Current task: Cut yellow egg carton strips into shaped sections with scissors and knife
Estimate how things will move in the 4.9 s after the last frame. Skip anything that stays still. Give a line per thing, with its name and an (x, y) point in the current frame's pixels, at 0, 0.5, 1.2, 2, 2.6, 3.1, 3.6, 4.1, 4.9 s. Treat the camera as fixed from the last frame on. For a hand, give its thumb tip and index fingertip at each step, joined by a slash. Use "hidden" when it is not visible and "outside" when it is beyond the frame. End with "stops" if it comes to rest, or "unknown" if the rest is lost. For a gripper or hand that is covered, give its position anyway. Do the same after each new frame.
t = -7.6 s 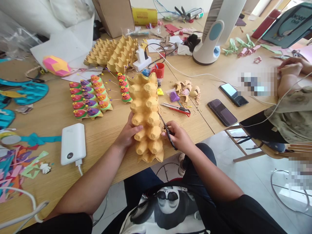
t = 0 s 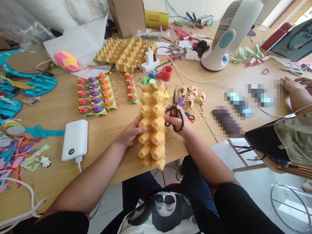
yellow egg carton strip: (153, 124) (154, 126) (154, 130) (148, 123) (151, 123) (151, 125) (153, 128) stops
black-handled scissors: (175, 109) (175, 109) (174, 113) (183, 107) (172, 110) (174, 110) (175, 109) stops
left hand: (147, 128)/(151, 112) (147, 129)/(153, 113) (147, 130)/(154, 114) (144, 124)/(145, 107) (147, 125)/(146, 107) (147, 125)/(149, 111) (148, 125)/(151, 113) stops
right hand: (165, 117)/(168, 108) (167, 119)/(167, 108) (166, 122)/(165, 112) (174, 113)/(176, 103) (164, 117)/(165, 109) (166, 115)/(167, 109) (164, 114)/(170, 105) (166, 112)/(171, 105) (166, 112)/(172, 105)

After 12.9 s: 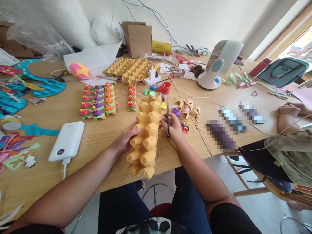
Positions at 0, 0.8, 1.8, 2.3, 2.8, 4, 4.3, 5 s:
black-handled scissors: (168, 119) (171, 117) (170, 118) (170, 118) (169, 118) (169, 118) (165, 120) (163, 123)
right hand: (158, 120)/(164, 117) (163, 118)/(166, 115) (162, 120)/(166, 115) (163, 118)/(166, 116) (160, 120)/(163, 115) (161, 119)/(164, 114) (157, 124)/(160, 118) (154, 133)/(157, 124)

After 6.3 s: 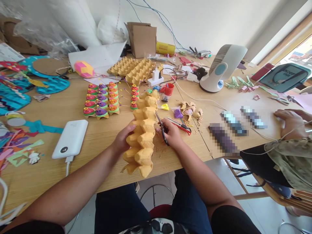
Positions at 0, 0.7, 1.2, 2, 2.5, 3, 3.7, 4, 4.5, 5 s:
yellow egg carton strip: (142, 133) (147, 128) (148, 127) (149, 127) (148, 130) (146, 135) (144, 138) (148, 139) stops
black-handled scissors: (162, 127) (161, 127) (161, 126) (162, 125) (161, 126) (166, 124) (172, 121) (175, 120) stops
left hand: (135, 124)/(142, 119) (142, 128)/(143, 116) (142, 129)/(143, 116) (143, 131)/(145, 117) (142, 130)/(145, 117) (140, 128)/(146, 122) (140, 125)/(145, 116) (144, 129)/(148, 117) (145, 130)/(150, 120) (144, 129)/(148, 118)
right hand: (155, 130)/(158, 126) (157, 129)/(158, 126) (159, 129)/(158, 125) (159, 129)/(158, 124) (159, 128)/(158, 123) (158, 124)/(162, 125) (162, 122)/(164, 120) (164, 121)/(168, 118) stops

